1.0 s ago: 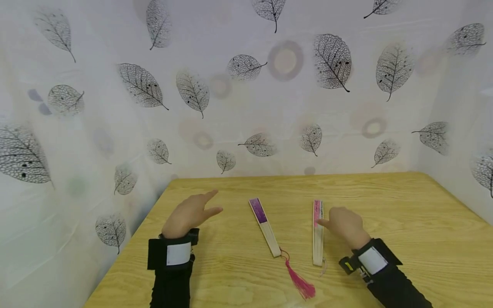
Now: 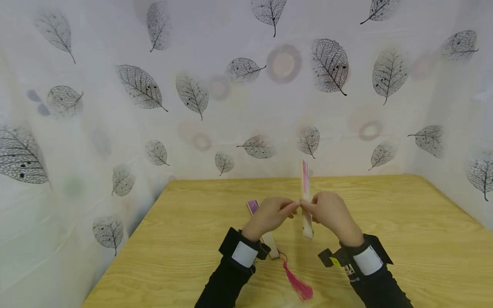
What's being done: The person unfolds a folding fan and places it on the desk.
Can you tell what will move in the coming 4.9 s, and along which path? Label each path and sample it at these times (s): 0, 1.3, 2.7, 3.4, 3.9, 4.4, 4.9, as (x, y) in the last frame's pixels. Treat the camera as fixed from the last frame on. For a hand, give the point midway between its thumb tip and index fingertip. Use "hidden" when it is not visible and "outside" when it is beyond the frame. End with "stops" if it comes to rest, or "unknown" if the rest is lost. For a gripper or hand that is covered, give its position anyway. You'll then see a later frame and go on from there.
pink floral folding fan: (307, 198) (287, 190) (291, 184) stops
left hand: (299, 209) (287, 196) (288, 190) (286, 189) stops
right hand: (308, 211) (290, 199) (292, 195) (295, 196) (296, 196) stops

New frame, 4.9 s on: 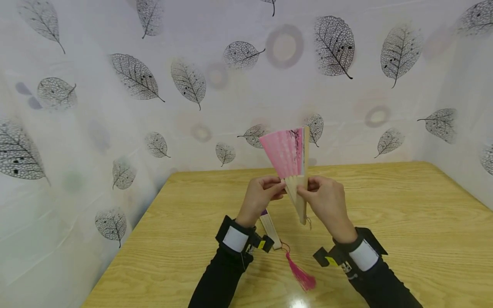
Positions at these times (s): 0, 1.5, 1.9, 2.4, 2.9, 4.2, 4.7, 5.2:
pink floral folding fan: (293, 172) (293, 166) (294, 164) (295, 164) (295, 164) (292, 160) stops
left hand: (285, 183) (281, 181) (279, 179) (278, 179) (278, 179) (272, 177) stops

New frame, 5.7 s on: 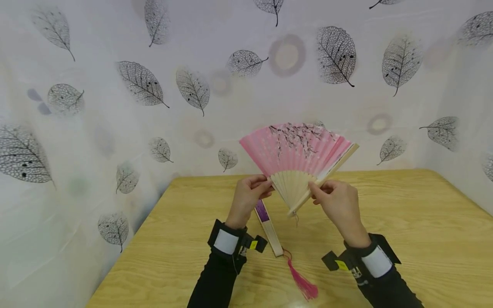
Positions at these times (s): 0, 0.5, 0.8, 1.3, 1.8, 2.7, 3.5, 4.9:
pink floral folding fan: (294, 163) (294, 162) (295, 162) (294, 161) (292, 160) (292, 157) (293, 154) (294, 149)
left hand: (272, 180) (271, 180) (271, 180) (270, 179) (268, 179) (265, 177) (263, 176) (261, 173)
right hand: (311, 190) (313, 189) (313, 188) (314, 188) (313, 187) (315, 187) (317, 182) (321, 180)

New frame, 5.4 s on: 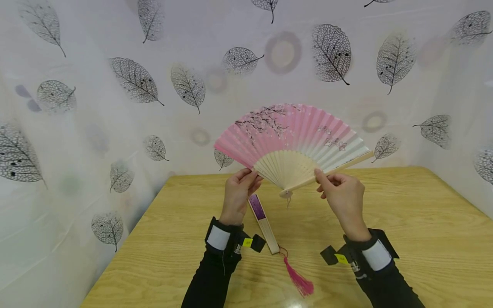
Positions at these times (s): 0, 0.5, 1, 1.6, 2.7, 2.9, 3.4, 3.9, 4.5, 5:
pink floral folding fan: (290, 145) (287, 143) (287, 142) (284, 138) (284, 144) (283, 142) (283, 140) (285, 141) (341, 163) (353, 196)
left hand: (257, 171) (255, 170) (252, 169) (250, 167) (249, 168) (248, 167) (247, 167) (250, 169) (308, 184) (325, 207)
right hand: (317, 177) (318, 176) (318, 175) (318, 174) (317, 175) (316, 175) (316, 174) (320, 173) (383, 174) (404, 205)

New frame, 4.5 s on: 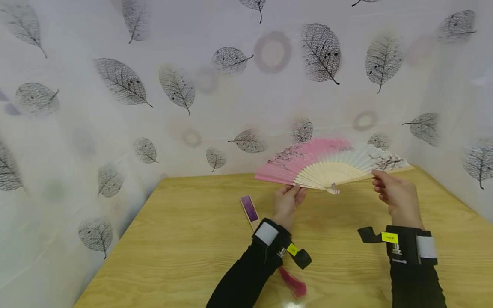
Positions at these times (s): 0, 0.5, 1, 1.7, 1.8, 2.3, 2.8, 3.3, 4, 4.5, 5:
pink floral folding fan: (331, 163) (344, 196) stops
purple folding fan with tassel: (253, 222) (253, 222) (253, 222) (253, 222) (253, 222) (253, 222) (239, 229) (241, 228) (253, 195) (258, 176) (264, 170)
left hand: (300, 184) (317, 207) (316, 207) (296, 191) (288, 185) (234, 174) (219, 176) (229, 177) (259, 187) (274, 181) (274, 177)
right hand: (373, 173) (394, 204) (397, 209) (372, 186) (359, 183) (271, 216) (261, 244) (260, 246) (274, 211) (281, 204) (277, 194)

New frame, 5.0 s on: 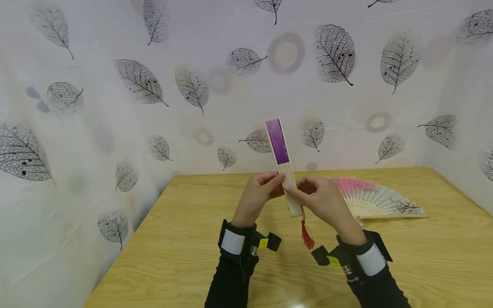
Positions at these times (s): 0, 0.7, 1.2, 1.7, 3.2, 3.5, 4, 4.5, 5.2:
purple folding fan with tassel: (285, 168) (285, 181) (287, 179) (287, 177) (290, 174) (290, 171) (291, 170) stops
left hand: (286, 176) (290, 187) (291, 188) (291, 184) (287, 183) stops
right hand: (290, 192) (292, 195) (296, 196) (296, 193) (299, 190) (301, 190) (303, 189) stops

